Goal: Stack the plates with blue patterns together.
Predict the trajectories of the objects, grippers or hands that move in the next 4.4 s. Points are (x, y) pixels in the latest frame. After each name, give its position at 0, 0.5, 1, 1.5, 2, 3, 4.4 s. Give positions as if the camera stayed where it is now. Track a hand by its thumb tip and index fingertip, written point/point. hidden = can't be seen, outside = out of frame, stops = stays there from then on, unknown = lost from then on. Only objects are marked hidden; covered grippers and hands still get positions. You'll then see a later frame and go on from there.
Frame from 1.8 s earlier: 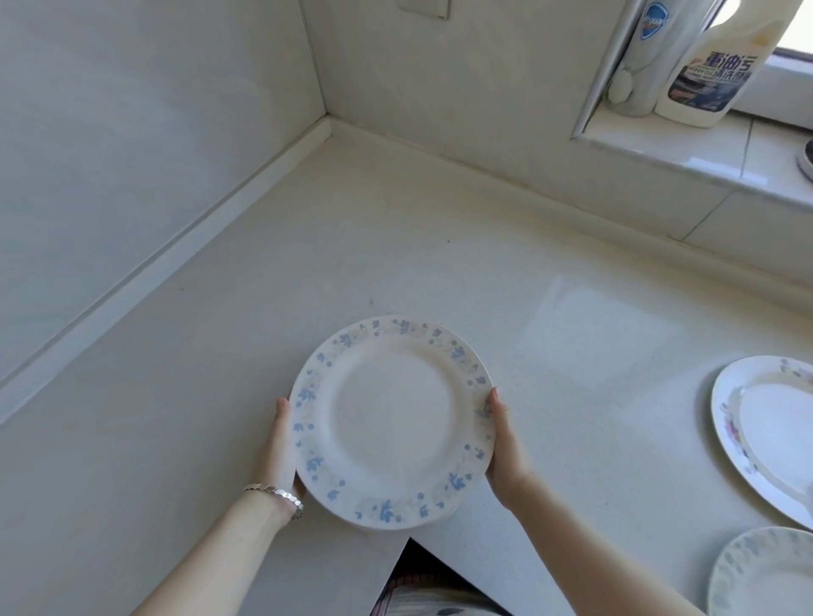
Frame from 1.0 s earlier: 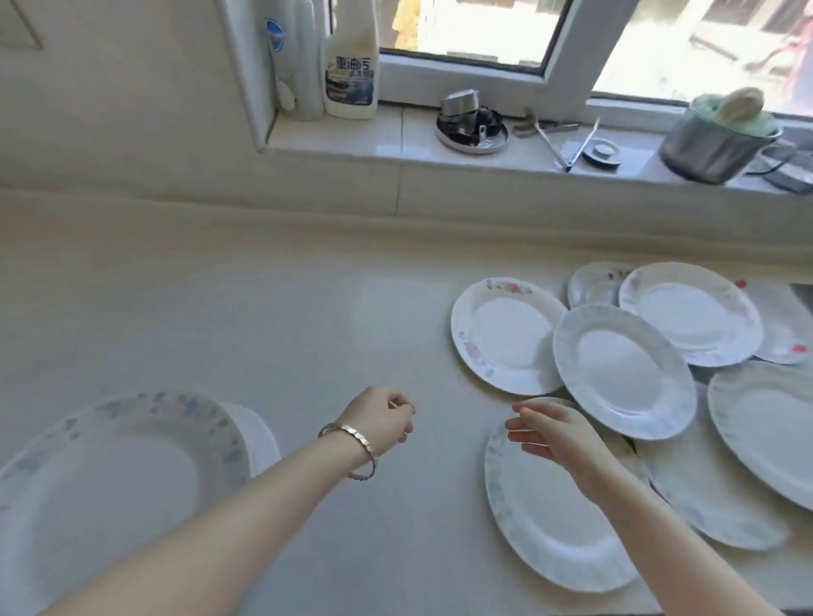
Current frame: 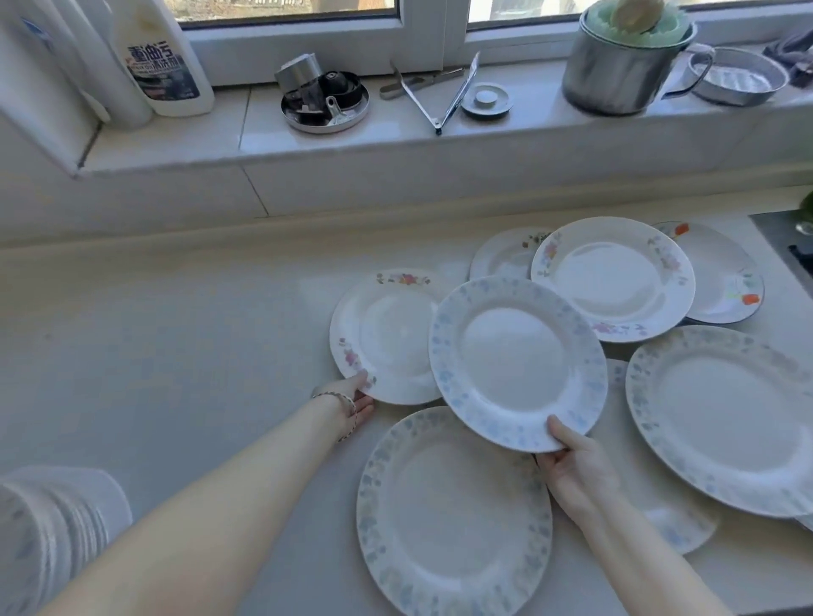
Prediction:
pink floral plate: (394, 337) (302, 335) outside outside outside outside hidden
blue patterned plate: (517, 363) (434, 333) outside outside outside outside outside
blue and beige patterned plate: (453, 514) (453, 514) (453, 514) (453, 514) (453, 514) (453, 514) (437, 521)
left hand: (372, 371)/(375, 379) (250, 370)/(246, 370) outside outside outside outside outside/(43, 506)
right hand: (540, 418)/(543, 397) (486, 389)/(486, 359) (187, 469)/(167, 444) (83, 506)/(65, 479) (114, 486)/(95, 463) (38, 576)/(22, 539) (330, 483)/(399, 442)

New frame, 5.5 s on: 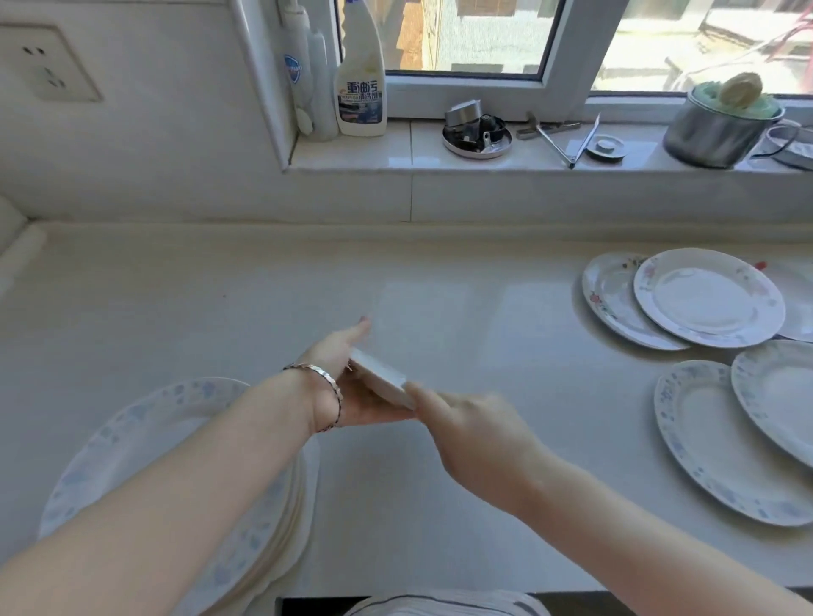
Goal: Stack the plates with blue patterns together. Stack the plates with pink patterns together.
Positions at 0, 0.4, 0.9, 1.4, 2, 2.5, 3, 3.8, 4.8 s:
blue and beige patterned plate: (381, 378) (327, 343) (165, 460) (174, 502) (192, 495) (171, 461) stops
blue and beige patterned plate: (781, 398) (781, 398) (781, 398) (781, 398) (781, 398) (781, 398) (781, 398) outside outside
left hand: (379, 323)/(406, 380) (285, 350)/(300, 337) (61, 479)/(57, 534) (78, 521)/(29, 598) (37, 517)/(45, 490) (335, 347)/(340, 347) (596, 339)/(610, 346) (664, 367)/(683, 373) (728, 323)/(733, 316)
right hand: (452, 426)/(420, 411) (397, 323)/(404, 302) (263, 370)/(265, 361) (249, 421)/(268, 386) (260, 405)/(253, 392) (412, 388)/(407, 394) (715, 362)/(698, 370) outside outside

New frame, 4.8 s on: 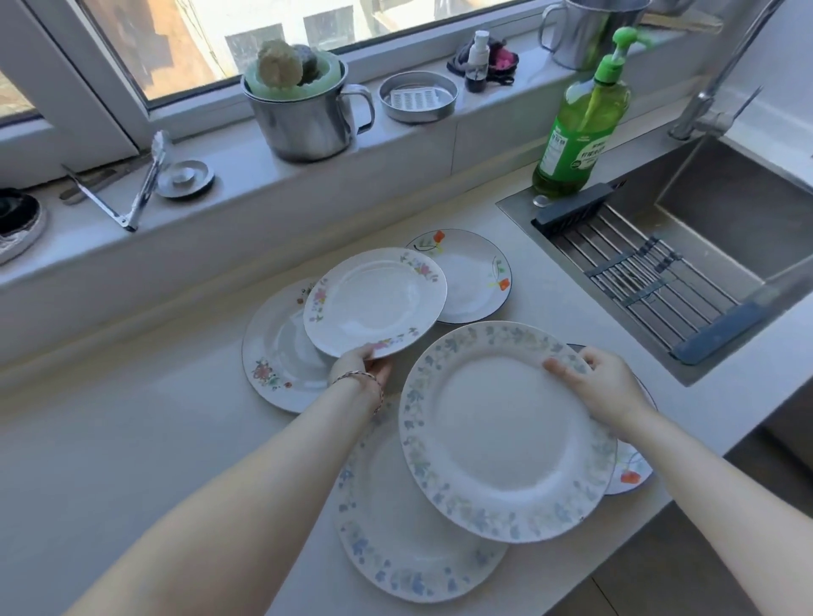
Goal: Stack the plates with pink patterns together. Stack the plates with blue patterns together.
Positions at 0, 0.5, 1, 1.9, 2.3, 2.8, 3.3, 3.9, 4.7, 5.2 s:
pink floral plate: (375, 302) (305, 300) outside outside outside outside outside hidden hidden hidden
blue and beige patterned plate: (507, 431) (456, 413) (87, 499) outside outside outside outside outside outside outside
left hand: (386, 350)/(383, 344) (289, 374)/(286, 355) outside unknown
right hand: (542, 361)/(573, 378) (504, 357)/(496, 382) (127, 483)/(152, 472) outside outside outside outside outside outside (370, 399)/(369, 409)

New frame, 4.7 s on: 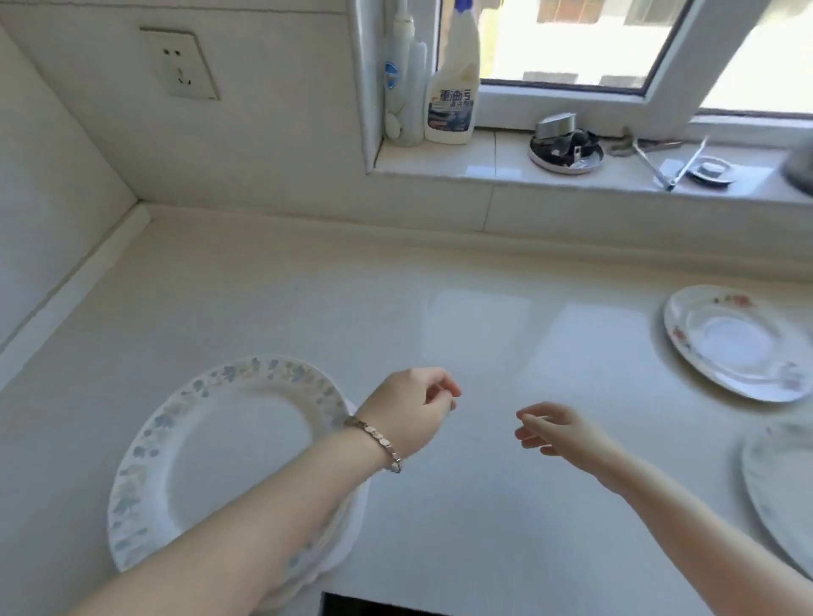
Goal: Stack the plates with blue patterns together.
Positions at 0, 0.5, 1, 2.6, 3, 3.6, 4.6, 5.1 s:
red-orange floral plate: (737, 343) (737, 343) (742, 340) hidden hidden (254, 465) (264, 471) (187, 506)
blue patterned plate: (784, 489) (784, 489) (784, 489) (719, 387) (513, 342) (409, 345) (376, 372) (285, 450)
left hand: (441, 390)/(461, 400) (650, 426)/(670, 430) (664, 403)/(682, 407) unknown
right hand: (520, 416)/(512, 420) outside/(810, 417) (807, 374)/outside (776, 336)/(770, 361) (573, 348)/(543, 353) (445, 333)/(442, 352) (435, 342)/(433, 358) (355, 360)/(356, 392)

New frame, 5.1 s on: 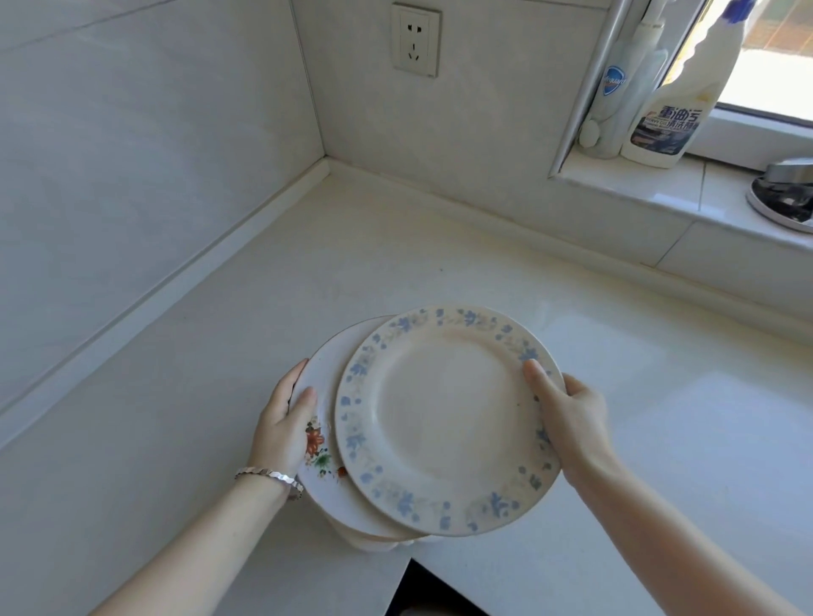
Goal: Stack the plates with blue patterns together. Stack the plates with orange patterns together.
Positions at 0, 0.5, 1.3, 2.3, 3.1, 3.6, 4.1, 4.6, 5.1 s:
blue patterned plate: (450, 420) (397, 429) (415, 517) stops
dark-rimmed orange tulip plate: hidden hidden hidden outside outside outside (497, 374) (400, 394) (387, 409)
dark-rimmed orange tulip plate: outside outside outside outside outside outside (760, 381) (601, 348) (573, 334)
left hand: (310, 387)/(309, 358) (294, 369)/(304, 346) (705, 431)/(703, 430) outside outside outside (434, 343)/(423, 367) (335, 368)/(350, 394) (333, 389)/(314, 429)
right hand: (527, 359)/(516, 390) (483, 383)/(492, 353) (735, 497)/(716, 498) outside outside outside outside (636, 407)/(627, 402) (609, 384)/(598, 375)

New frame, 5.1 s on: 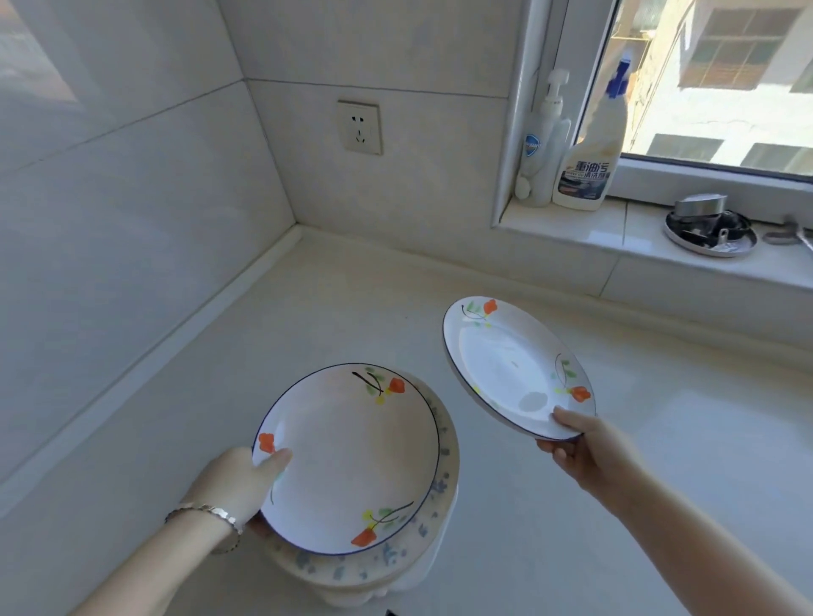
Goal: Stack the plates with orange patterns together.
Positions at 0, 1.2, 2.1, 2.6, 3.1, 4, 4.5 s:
stack of plates with scalloped bottom dish: (368, 591) (368, 591) (368, 591) (379, 586) (364, 517) (320, 329) (322, 333)
blue patterned plate: (375, 559) (375, 559) (375, 559) (372, 559) (348, 474) (302, 274) (306, 278)
dark-rimmed orange tulip plate: (346, 458) (291, 525) hidden hidden hidden (317, 297) (316, 293)
dark-rimmed orange tulip plate: (520, 368) (375, 451) (360, 450) (360, 450) (348, 399) (311, 252) (310, 248)
left hand: (292, 444)/(276, 484) (259, 443)/(266, 416) (235, 488)/(266, 498) (239, 510)/(312, 525) (229, 458)/(302, 475) (244, 304)/(282, 326) (283, 335)/(281, 336)
right hand: (545, 414)/(538, 406) (434, 436)/(429, 401) (473, 462)/(457, 490) (442, 485)/(425, 493) (419, 420)/(410, 440) (362, 266)/(364, 303) (355, 330)/(349, 327)

